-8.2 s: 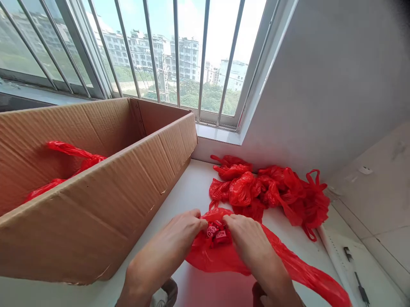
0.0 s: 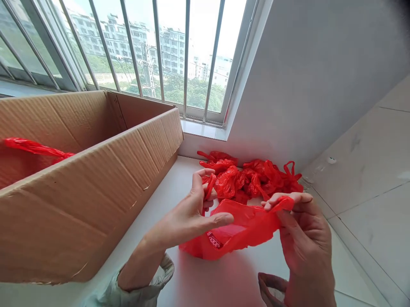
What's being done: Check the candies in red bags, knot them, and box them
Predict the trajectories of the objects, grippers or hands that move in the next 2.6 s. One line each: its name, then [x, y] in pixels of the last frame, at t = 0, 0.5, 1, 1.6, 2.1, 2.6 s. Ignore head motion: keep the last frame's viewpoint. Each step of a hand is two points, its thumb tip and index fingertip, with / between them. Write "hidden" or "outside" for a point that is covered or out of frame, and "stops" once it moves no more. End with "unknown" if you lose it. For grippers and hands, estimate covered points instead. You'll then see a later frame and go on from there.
red plastic bag of candies: [227, 230] [216, 229] [221, 239] [211, 242] [216, 238] [221, 236]
left hand: [234, 212]/[219, 179] [229, 262]/[247, 228] [227, 199]/[215, 222] [225, 200]/[229, 213] [215, 236]/[220, 247] [212, 210]/[213, 224]
right hand: [279, 208]/[284, 204] [242, 269]/[223, 251] [235, 210]/[234, 212] [250, 232]/[245, 241] [237, 214]/[220, 197] [237, 211]/[226, 212]

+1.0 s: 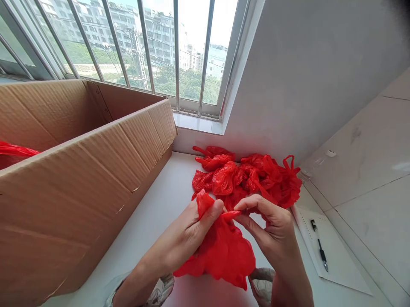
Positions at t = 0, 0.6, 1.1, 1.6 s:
red plastic bag of candies: [219, 249] [207, 258] [213, 248] [219, 244]
left hand: [224, 204]/[211, 230] [223, 206]/[228, 219] [212, 244]/[218, 259] [208, 215]/[209, 231]
right hand: [234, 214]/[233, 216] [252, 245]/[248, 258] [237, 222]/[217, 200] [236, 214]/[223, 215]

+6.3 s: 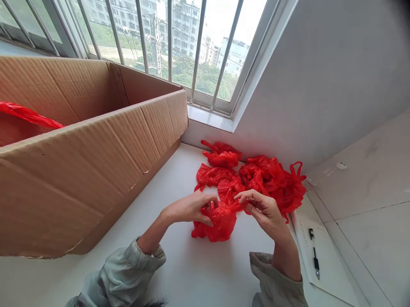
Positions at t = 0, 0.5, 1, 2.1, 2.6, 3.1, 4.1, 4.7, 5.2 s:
red plastic bag of candies: [217, 220] [208, 219] [208, 211] [223, 209] [228, 204] [221, 218] [222, 216] [222, 218] [213, 215]
left hand: [212, 225]/[215, 211] [216, 221]/[205, 213] [193, 198]/[196, 197] [222, 202]/[224, 185] [190, 185]/[190, 189] [189, 239]/[202, 254] [201, 235]/[205, 251] [197, 235]/[204, 253] unknown
right hand: [242, 203]/[239, 205] [217, 215]/[220, 210] [240, 216]/[238, 214] [232, 203]/[233, 202] [279, 189]/[282, 188] [255, 221]/[244, 225] [238, 219]/[223, 211] [226, 228]/[217, 219] [206, 215]/[203, 199]

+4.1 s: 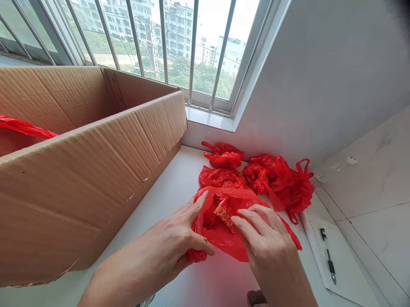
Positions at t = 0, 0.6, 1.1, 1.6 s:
red plastic bag of candies: [227, 223] [228, 224] [219, 220] [232, 229]
right hand: [245, 225]/[229, 217] [233, 234]/[223, 224] [211, 220]/[207, 203] [247, 228]/[239, 207]

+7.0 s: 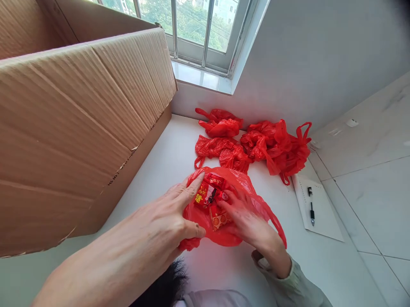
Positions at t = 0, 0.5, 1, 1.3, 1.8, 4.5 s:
red plastic bag of candies: [221, 206] [221, 206] [221, 200] [244, 203] [238, 220] [221, 188]
left hand: [197, 226]/[204, 239] [196, 229]/[195, 254] unknown
right hand: [228, 224]/[216, 205] [228, 207]/[220, 191] [273, 224]/[271, 210] [302, 188]/[310, 200] [305, 180]/[303, 177] [259, 197]/[242, 202]

